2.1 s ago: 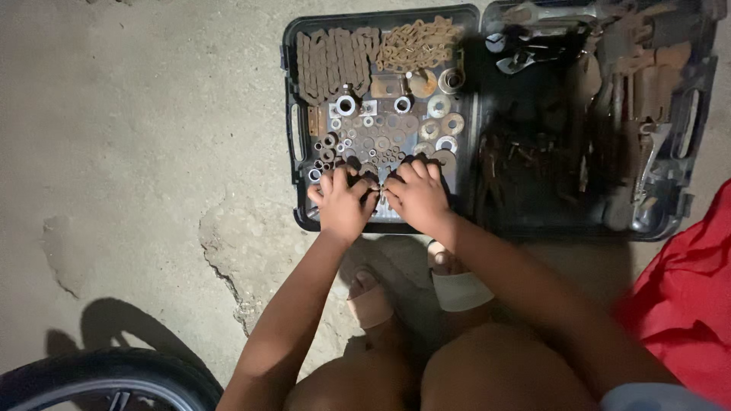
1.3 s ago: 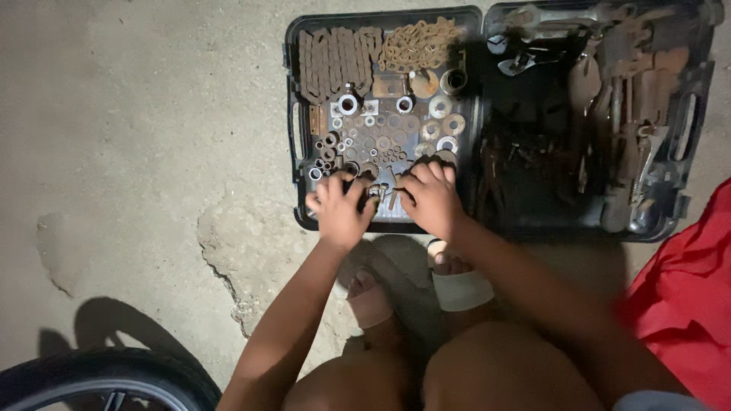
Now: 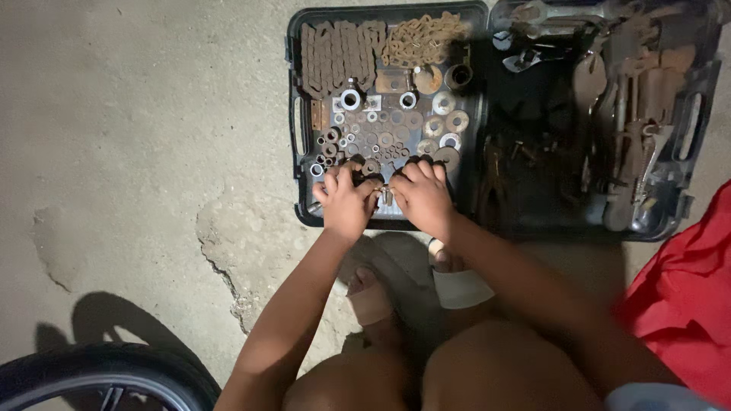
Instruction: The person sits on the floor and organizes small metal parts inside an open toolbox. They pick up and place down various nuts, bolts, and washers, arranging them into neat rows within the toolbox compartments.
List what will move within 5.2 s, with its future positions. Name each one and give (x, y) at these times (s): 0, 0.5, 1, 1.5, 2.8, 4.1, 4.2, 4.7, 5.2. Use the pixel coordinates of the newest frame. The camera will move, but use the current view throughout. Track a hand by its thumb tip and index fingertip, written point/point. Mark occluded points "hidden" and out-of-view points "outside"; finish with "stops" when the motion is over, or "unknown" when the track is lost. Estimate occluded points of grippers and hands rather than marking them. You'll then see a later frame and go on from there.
thin rusty bolt: hidden (397, 173) (397, 173) (397, 173) (397, 173) (384, 162) stops
left hand: (376, 196)/(378, 186) (373, 197)/(374, 186) (381, 183)/(375, 169) (386, 173)/(377, 163) (383, 180)/(379, 163) (387, 189)/(389, 178) (386, 190)/(389, 178) (374, 194)/(371, 178) (374, 195)/(377, 184)
right hand: (394, 191)/(391, 185) (419, 180)/(417, 172) (425, 199)/(419, 184) (426, 201)/(421, 189) (427, 184)/(421, 175) (389, 160)/(387, 153) (389, 159)/(387, 153) (397, 178)/(391, 166) (391, 189)/(394, 180)

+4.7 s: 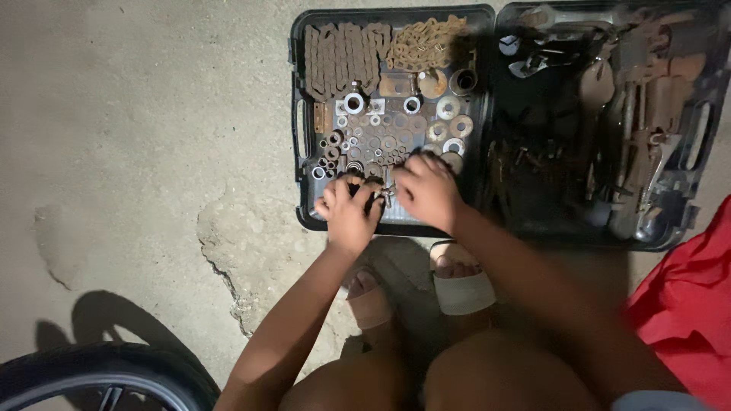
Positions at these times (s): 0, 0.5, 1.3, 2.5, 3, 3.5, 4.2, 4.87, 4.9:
long rusty bolt: hidden hidden (395, 175) (415, 172) (405, 181) (397, 180) stops
rusty hex bolt: hidden hidden hidden hidden hidden hidden (421, 175) (406, 179) (405, 179)
right hand: (402, 189)/(396, 176) (396, 200)/(399, 190) (396, 183)/(394, 169) (424, 181)/(417, 169) (412, 180)/(409, 174) (410, 171)/(408, 160) (425, 177)/(422, 170) (413, 181)/(410, 175) (413, 181)/(410, 176)

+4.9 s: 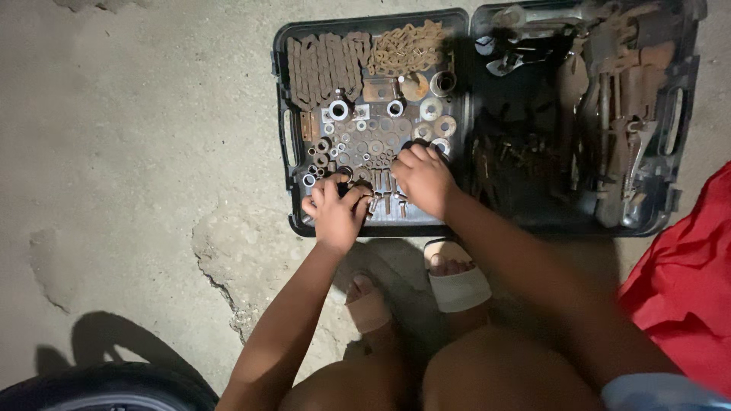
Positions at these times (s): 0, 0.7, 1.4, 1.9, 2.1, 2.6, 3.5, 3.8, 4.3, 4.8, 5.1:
short silver bolt: (404, 194) (402, 196) (398, 180) stops
right hand: (402, 180)/(398, 175) (408, 195)/(416, 191) (402, 186)/(407, 166) (404, 195)/(402, 169) (401, 196)/(402, 170) (380, 206)/(379, 197) (384, 198)/(382, 190) (393, 199)/(391, 191) (392, 200)/(391, 191) (407, 212)/(405, 202) (404, 197)/(404, 196)

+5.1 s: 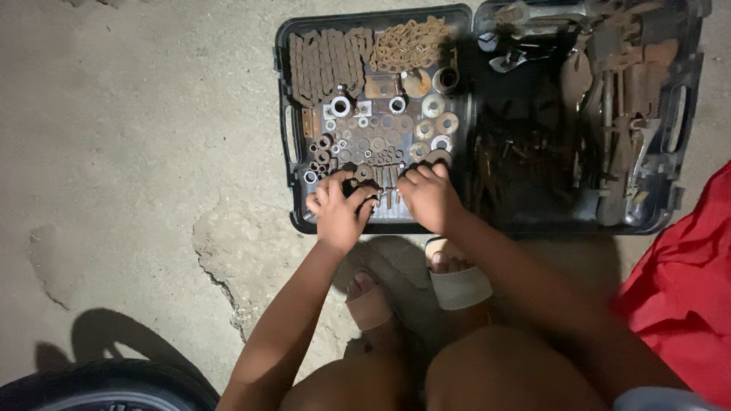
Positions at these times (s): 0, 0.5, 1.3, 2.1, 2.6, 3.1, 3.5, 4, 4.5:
left hand: (372, 205)/(372, 193) (376, 204)/(372, 193) (437, 217)/(445, 197) (408, 214)/(410, 191) (370, 211)/(365, 195) (362, 212)/(362, 195) (366, 217)/(368, 202) (377, 211)/(379, 194) (402, 195)/(404, 172)
right hand: (405, 194)/(406, 193) (401, 193)/(399, 189) (527, 157)/(529, 148) (493, 155)/(493, 155) (490, 131)/(487, 132) (406, 181)/(405, 182) (393, 188)/(396, 190) (430, 174)/(431, 165) (532, 166)/(539, 157)

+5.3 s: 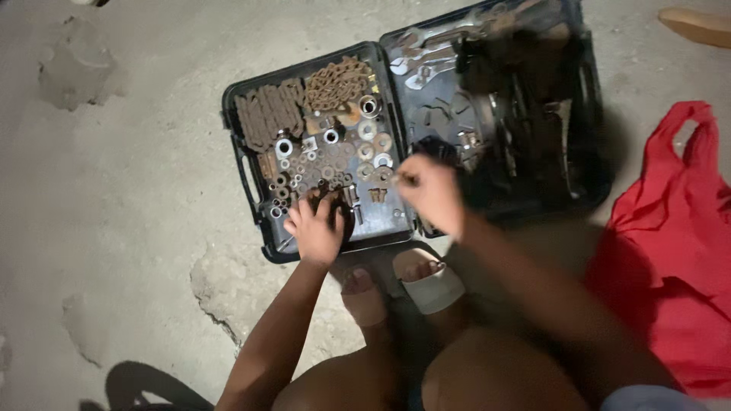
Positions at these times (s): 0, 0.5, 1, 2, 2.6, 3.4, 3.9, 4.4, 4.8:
shiny metal bolt: (399, 177) (361, 186) stops
left hand: (340, 212)/(332, 195) (343, 220)/(336, 202) (355, 200)/(355, 183) (363, 199)/(359, 181) (373, 207)/(359, 181) (365, 205)/(360, 183) (367, 207)/(359, 182) (373, 208)/(368, 182) (372, 207)/(370, 187)
right hand: (398, 187)/(402, 177) (362, 187)/(368, 184) (422, 167)/(420, 160) (442, 167)/(450, 149) (444, 166)/(452, 153) (378, 205)/(378, 189) (380, 196)/(378, 178) (467, 158)/(470, 146) (455, 161)/(455, 148)

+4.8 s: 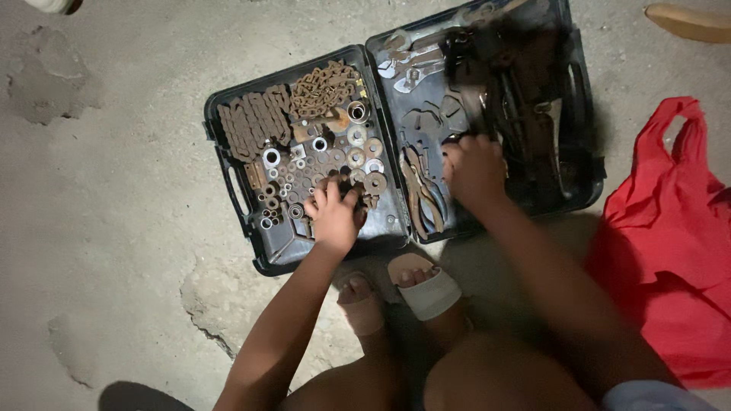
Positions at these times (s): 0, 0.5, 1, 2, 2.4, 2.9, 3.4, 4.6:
left hand: (363, 213)/(360, 192) (353, 216)/(346, 193) (349, 226)/(336, 208) (351, 235)/(343, 207) (353, 238)/(340, 207) (387, 218)/(386, 196) (332, 210)/(325, 193) (352, 235)/(344, 208)
right hand: (446, 164)/(446, 151) (437, 159)/(438, 152) (456, 153)/(458, 151) (366, 216)/(367, 213) (363, 214)/(365, 209) (452, 167)/(456, 150) (440, 172)/(446, 144) (372, 230)/(364, 208)

